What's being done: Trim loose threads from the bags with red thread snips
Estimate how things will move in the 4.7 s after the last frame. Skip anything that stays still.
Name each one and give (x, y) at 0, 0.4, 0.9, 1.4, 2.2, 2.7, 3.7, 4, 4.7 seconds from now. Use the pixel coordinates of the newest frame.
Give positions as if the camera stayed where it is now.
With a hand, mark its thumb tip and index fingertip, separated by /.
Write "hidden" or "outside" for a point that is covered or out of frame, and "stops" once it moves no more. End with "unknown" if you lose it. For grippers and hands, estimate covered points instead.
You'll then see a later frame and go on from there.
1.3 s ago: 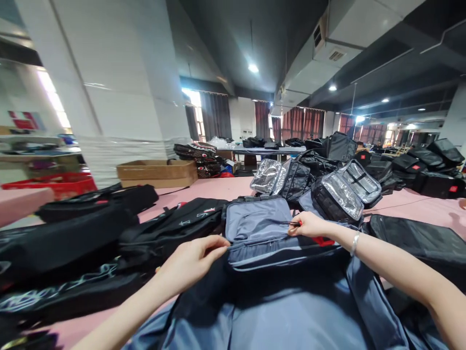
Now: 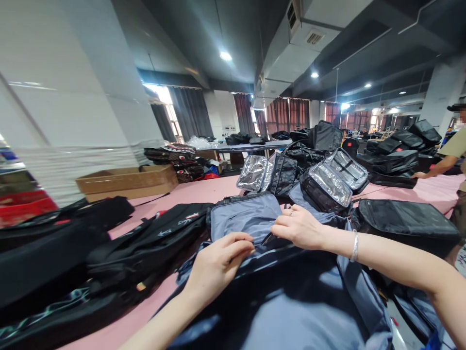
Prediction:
dark bag with gray-blue lining: (280, 297) (281, 295) (279, 297) (280, 292) (278, 295) (280, 298) (277, 287) stops
red thread snips: (277, 233) (277, 231) (275, 231) (280, 226) (262, 237) (273, 227) (292, 224) stops
left hand: (250, 251)/(253, 254) (247, 250)/(247, 258) (255, 258)/(249, 244) (246, 243)/(252, 238) (243, 254)/(248, 248) (238, 260)/(242, 266) (269, 237)/(267, 239) (268, 240)/(270, 247) (264, 234)/(265, 242)
right hand: (276, 230)/(278, 233) (275, 229)/(278, 231) (275, 227)/(277, 229) (279, 223)/(281, 226) (262, 237)/(264, 238) (272, 229)/(270, 227) (279, 234)/(279, 234) (279, 232)/(281, 230) (285, 225)/(288, 223)

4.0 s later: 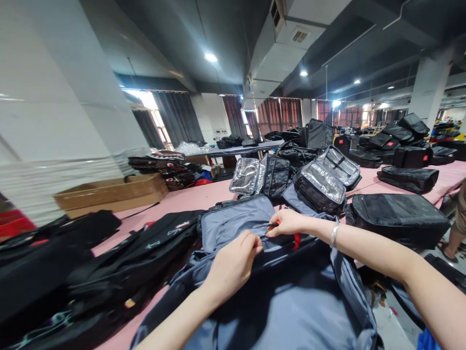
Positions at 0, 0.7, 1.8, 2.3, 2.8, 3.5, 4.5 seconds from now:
dark bag with gray-blue lining: (266, 294) (266, 292) (264, 288) (290, 245) (270, 277) (261, 292) (263, 283)
red thread snips: (280, 227) (278, 229) (295, 217) (295, 215) (287, 213) (260, 235) (292, 220)
left hand: (256, 245)/(258, 253) (251, 240)/(253, 248) (252, 245)/(243, 255) unknown
right hand: (268, 236)/(271, 234) (274, 229)/(277, 226) (283, 224)/(291, 226) (285, 221)/(288, 220) (274, 223)/(278, 211) (254, 236)/(259, 234) (290, 220)/(289, 220)

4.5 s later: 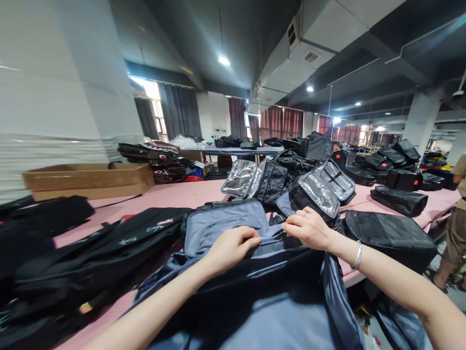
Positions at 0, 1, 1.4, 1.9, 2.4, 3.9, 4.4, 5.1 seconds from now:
dark bag with gray-blue lining: (251, 297) (252, 296) (253, 294) (251, 301) (249, 308) (255, 300) (259, 299) (262, 305)
red thread snips: (288, 230) (298, 226) (299, 231) (312, 226) (315, 248) (313, 275) (315, 280) (300, 277)
left hand: (261, 237)/(259, 246) (260, 246)/(267, 247) (275, 243)/(276, 247) (251, 263)/(252, 264) (246, 266)/(262, 264) (284, 261)/(286, 263) (288, 260)/(289, 267) (279, 261)/(275, 267)
right hand: (287, 230)/(285, 230) (294, 228)/(294, 225) (294, 235)/(296, 230) (304, 235)/(301, 226) (320, 244)/(308, 246) (307, 275)/(309, 271) (311, 282)/(311, 280) (292, 283)/(298, 280)

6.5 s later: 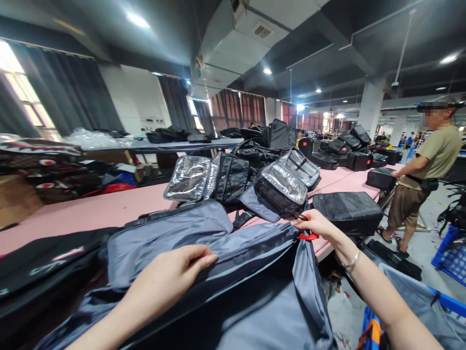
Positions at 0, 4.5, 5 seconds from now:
dark bag with gray-blue lining: (215, 297) hidden outside

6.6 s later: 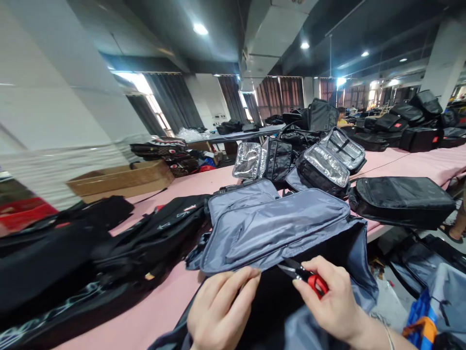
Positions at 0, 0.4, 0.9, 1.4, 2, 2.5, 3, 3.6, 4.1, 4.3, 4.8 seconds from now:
dark bag with gray-blue lining: (277, 267) (278, 267) (276, 263) (277, 255) (280, 250) (276, 261) (281, 296) (273, 275) (276, 305) (280, 318) (284, 324)
red thread snips: (309, 278) (294, 280) (323, 256) (321, 222) (323, 239) (339, 256) (360, 312) (332, 264) (355, 310) (368, 335) outside
left hand: (249, 280)/(258, 281) (249, 283)/(259, 281) (244, 269)/(258, 266) (294, 228)/(291, 233) (290, 222)/(286, 234) (285, 279)/(296, 274) outside/(277, 315) (263, 297)/(274, 262) outside outside outside
right hand: (298, 285)/(301, 276) (288, 286)/(290, 284) (314, 257)/(313, 248) (315, 223)/(315, 227) (320, 242)/(321, 234) (324, 247)/(334, 256) (348, 304)/(349, 303) (325, 264)/(328, 265) unknown

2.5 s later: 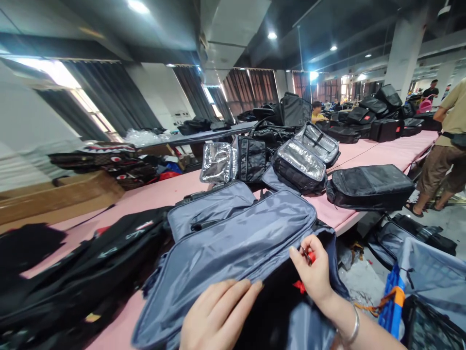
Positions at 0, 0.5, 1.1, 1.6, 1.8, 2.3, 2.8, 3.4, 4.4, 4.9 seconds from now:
dark bag with gray-blue lining: (237, 277) (250, 311) (245, 287) (247, 321) (254, 331) (259, 336) (258, 342) (258, 349) hidden hidden
red thread snips: (308, 256) (332, 306) (307, 262) (330, 303) (342, 324) outside (328, 349) (327, 342) (374, 279) (377, 297)
left hand: (247, 294)/(259, 287) outside/(244, 335) (234, 314)/(245, 273) outside outside outside outside outside unknown
right hand: (293, 250)/(303, 257) (321, 300)/(322, 300) (301, 263)/(304, 264) unknown

